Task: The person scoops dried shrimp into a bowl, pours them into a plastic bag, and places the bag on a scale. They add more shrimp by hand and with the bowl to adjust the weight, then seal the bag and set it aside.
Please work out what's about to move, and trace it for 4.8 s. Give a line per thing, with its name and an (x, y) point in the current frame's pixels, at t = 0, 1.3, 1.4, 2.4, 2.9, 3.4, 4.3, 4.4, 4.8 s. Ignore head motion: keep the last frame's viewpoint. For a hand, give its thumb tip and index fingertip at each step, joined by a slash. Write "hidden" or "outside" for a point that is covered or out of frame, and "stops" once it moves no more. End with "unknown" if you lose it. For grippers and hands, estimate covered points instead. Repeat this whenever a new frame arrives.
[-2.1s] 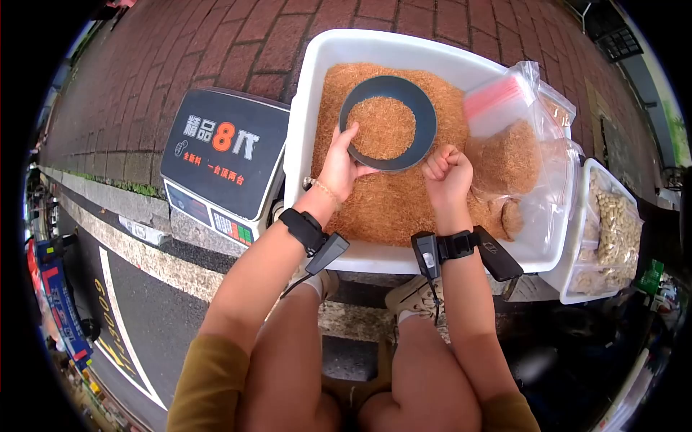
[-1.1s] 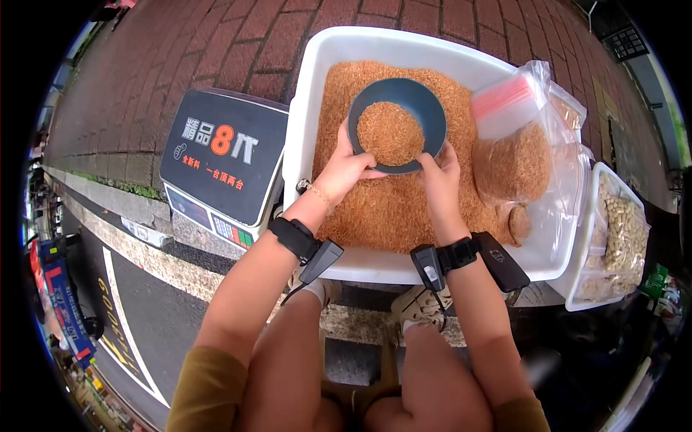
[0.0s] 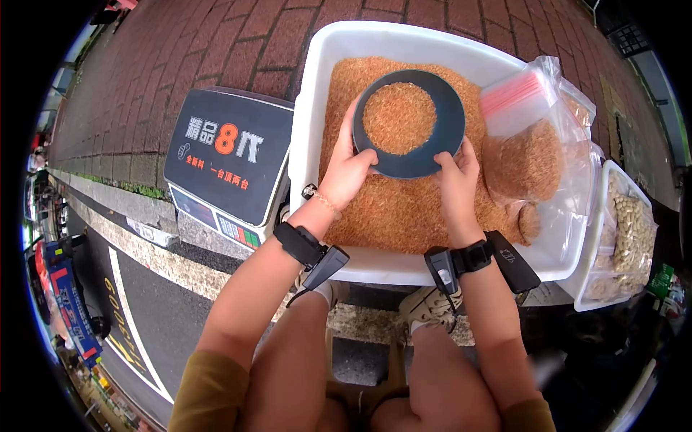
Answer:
dark teal bowl: (409, 124) (411, 137) (404, 134) (391, 131) (391, 132) (391, 133) (423, 152) (423, 157) (512, 157)
left hand: (372, 156)/(359, 96) (378, 159)/(371, 107) (375, 156)/(366, 108) (368, 157)/(360, 116) unknown
right hand: (438, 150)/(446, 126) (413, 120)/(415, 121) (436, 117)/(432, 127) (576, 220)/(567, 224) (578, 217)/(566, 215) (575, 214)/(563, 212) (426, 185)/(438, 162) (426, 195)/(440, 165) (523, 222)/(529, 177)

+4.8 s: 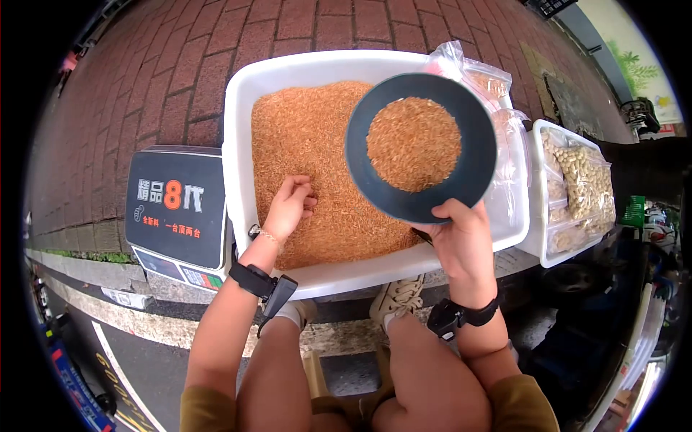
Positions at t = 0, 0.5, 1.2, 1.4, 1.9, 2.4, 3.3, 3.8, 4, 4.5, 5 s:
dark teal bowl: (421, 148) (542, 116) (538, 120) (543, 117) (426, 119) (333, 170) stops
open clear zip bag of dried shrimp: (447, 144) (447, 144) (447, 144) (447, 144) (447, 144) (447, 144) (436, 141) (199, 175) (162, 186) (160, 194) (174, 169)
left hand: (296, 172)/(309, 178) (316, 197)/(320, 187) (315, 198)/(320, 188) (315, 198)/(320, 188) (284, 172)/(299, 167) (295, 188)/(288, 169) (395, 233)/(344, 127) (159, 267)/(87, 200) (132, 231)/(85, 203) (78, 245)/(88, 204) (102, 226)/(115, 204)
right hand: (438, 205)/(438, 162) (541, 158)/(572, 132) (544, 165)/(589, 136) (547, 164)/(596, 138) (449, 172)/(458, 135) (477, 168)/(501, 135) (475, 154)/(501, 155) (117, 281)/(113, 256) (122, 236)/(124, 228) (124, 243)/(127, 228) (138, 234)/(130, 175)

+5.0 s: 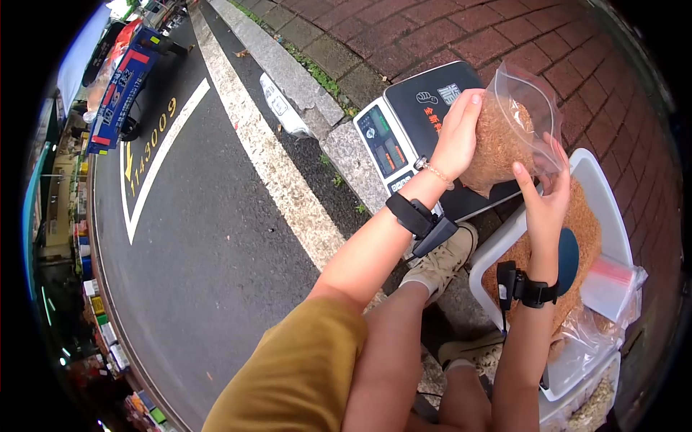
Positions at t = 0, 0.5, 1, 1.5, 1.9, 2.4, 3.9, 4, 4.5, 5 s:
dark teal bowl: (564, 261) (564, 261) (564, 261) (564, 261) (564, 261) (564, 261) (598, 269) (595, 263) (574, 252) (602, 237)
open clear zip bag of dried shrimp: (506, 133) (500, 144) (503, 146) (498, 147) (499, 146) (505, 147) (478, 139) (480, 140) (481, 141) (487, 140)
left hand: (472, 91)/(489, 98) (449, 109)/(464, 116) (451, 104)/(465, 108) (440, 106)/(457, 94) (444, 112)/(454, 95) (456, 107)/(475, 100) (468, 86)/(479, 92) (469, 86)/(483, 95) (478, 98)/(493, 85) (475, 93)/(497, 83)
right hand: (513, 162)/(552, 133) (474, 180)/(509, 143) (478, 179)/(517, 143) (472, 192)/(532, 135) (470, 197)/(529, 139) (466, 189)/(519, 139) (603, 287)/(623, 276) (601, 280)/(621, 264) (583, 272)/(601, 253) (600, 271)/(617, 250)

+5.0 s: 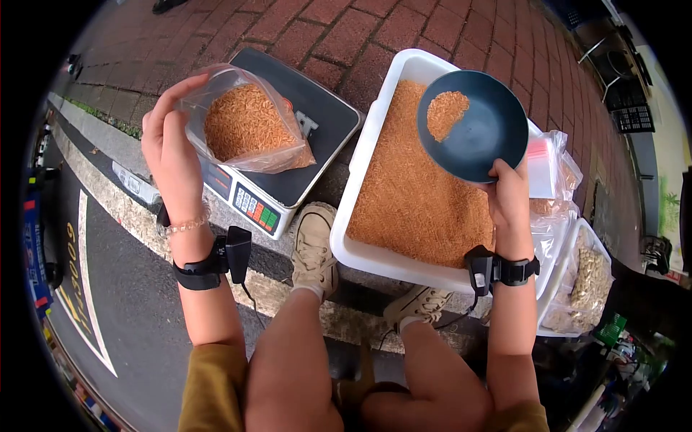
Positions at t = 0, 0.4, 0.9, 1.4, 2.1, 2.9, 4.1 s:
dark teal bowl: (472, 126) (377, 11) (272, 25) (234, 60) (513, 106) (459, 142) (459, 139)
left hand: (175, 107)/(198, 73) (181, 114)/(202, 69) (179, 120)/(200, 75) (172, 116)/(193, 81) (180, 121)/(201, 76) (195, 117)/(203, 87) (207, 116)/(192, 92)
right hand: (490, 165)/(503, 130) (420, 61)/(435, 3) (310, 71)/outside (253, 102)/outside (522, 143)/(547, 108) (468, 164)/(480, 127) (462, 165)/(474, 128)

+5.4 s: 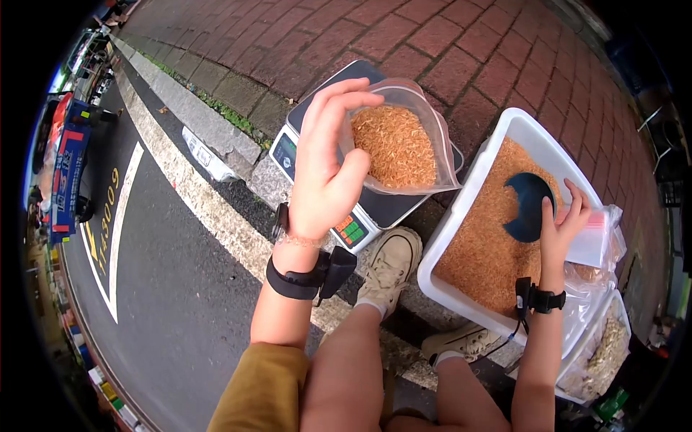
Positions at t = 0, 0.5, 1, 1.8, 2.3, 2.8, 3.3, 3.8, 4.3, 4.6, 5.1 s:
dark teal bowl: (529, 207) (530, 207) (530, 207) (530, 207) (530, 207) (530, 207) (530, 207) (527, 206) (538, 213) (541, 223) (538, 125)
left hand: (353, 151)/(379, 101) (359, 154)/(370, 102) (357, 154)/(368, 98) (349, 149)/(361, 90) (319, 130)/(327, 93) (334, 124)/(337, 87) (336, 127)/(350, 83) (340, 129)/(355, 92) (348, 132)/(364, 92) (353, 138)/(367, 90) (350, 142)/(371, 81)
right hand: (549, 198)/(568, 178) (418, 163)/(419, 143) (414, 155)/(414, 141) (579, 330)/(571, 303) (582, 356)/(583, 354) (579, 337)/(582, 335) (605, 309)/(617, 286) (540, 225)/(563, 200) (551, 240)/(576, 216) (540, 255)/(546, 231) (559, 202)/(562, 168)

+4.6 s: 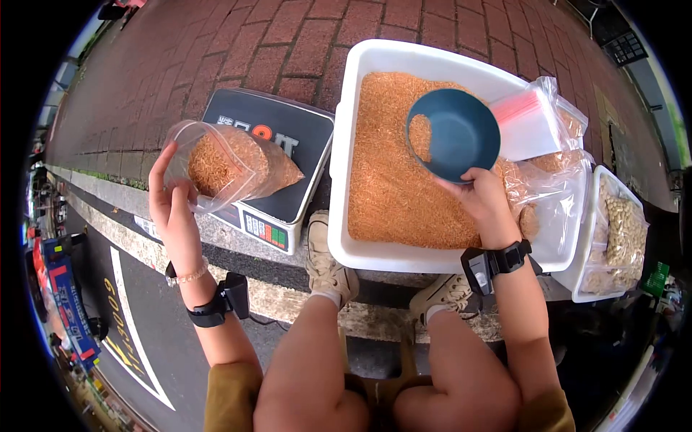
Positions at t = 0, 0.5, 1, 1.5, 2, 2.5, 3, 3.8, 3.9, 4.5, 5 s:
dark teal bowl: (453, 136) (307, 54) (193, 101) (164, 160) (385, 74) (436, 133) (441, 135) (441, 135) (441, 135) (459, 142) (458, 121)
open clear zip bag of dried shrimp: (230, 165) (225, 158) (233, 156) (240, 191) (231, 151) (236, 150) (236, 150) (236, 150) (236, 150) (233, 153) (228, 155)
left hand: (182, 180)/(173, 140) (175, 187)/(166, 135) (175, 181)/(167, 133) (179, 175)/(175, 150) (177, 179)/(170, 143) (179, 168)/(176, 140) (153, 187)/(143, 151) (173, 195)/(167, 171) (173, 194)/(168, 169) (163, 162)/(156, 150) (169, 158)/(168, 145)
right hand: (462, 170)/(463, 142) (354, 112)/(348, 73) (224, 132)/(189, 35) (184, 165)/(124, 116) (385, 118)/(387, 94) (449, 139)/(483, 135) (210, 223)/(235, 100) (249, 218)/(259, 128) (255, 216)/(259, 128) (465, 162)/(472, 156) (480, 133)/(495, 107)

